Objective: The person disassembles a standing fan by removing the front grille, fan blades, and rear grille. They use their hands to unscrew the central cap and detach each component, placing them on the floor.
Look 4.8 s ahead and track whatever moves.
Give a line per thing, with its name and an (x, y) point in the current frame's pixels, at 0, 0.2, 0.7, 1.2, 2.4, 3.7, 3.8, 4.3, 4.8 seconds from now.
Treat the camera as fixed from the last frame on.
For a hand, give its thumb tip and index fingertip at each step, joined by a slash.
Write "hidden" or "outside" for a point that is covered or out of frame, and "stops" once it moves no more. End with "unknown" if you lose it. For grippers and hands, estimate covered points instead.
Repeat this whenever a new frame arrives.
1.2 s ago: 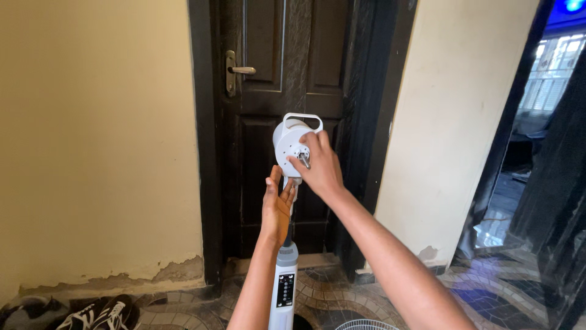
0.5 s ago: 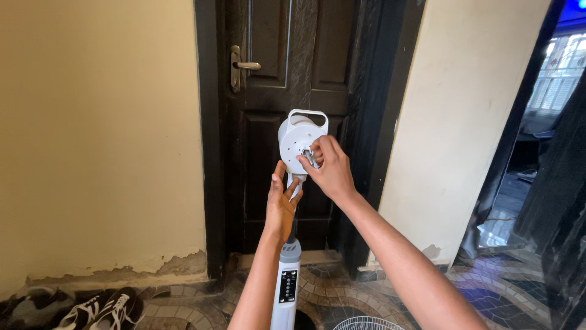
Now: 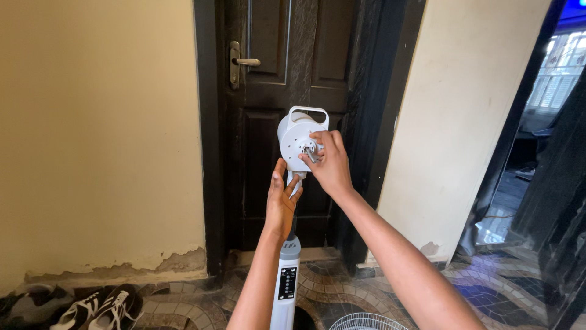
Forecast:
right hand: (299, 157)/(310, 137) (296, 155)/(309, 139) (298, 158)/(309, 137) (299, 160)/(296, 146) (300, 161)/(297, 149) (298, 161)/(295, 147) (296, 162)/(294, 149) (299, 160)/(296, 148) (296, 158)/(300, 140)

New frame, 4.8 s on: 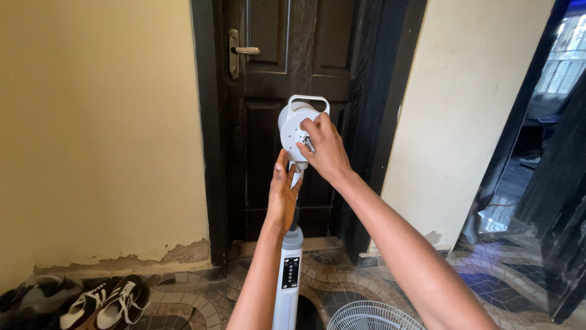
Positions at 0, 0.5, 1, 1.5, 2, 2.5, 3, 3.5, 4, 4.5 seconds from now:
right hand: (298, 147)/(303, 128) (300, 149)/(305, 128) (306, 149)/(300, 132) (300, 147)/(306, 129) (307, 150)/(304, 143) (296, 145)/(307, 127) (300, 148)/(307, 128) (302, 149)/(299, 135) (301, 148)/(303, 133) (296, 146)/(305, 128)

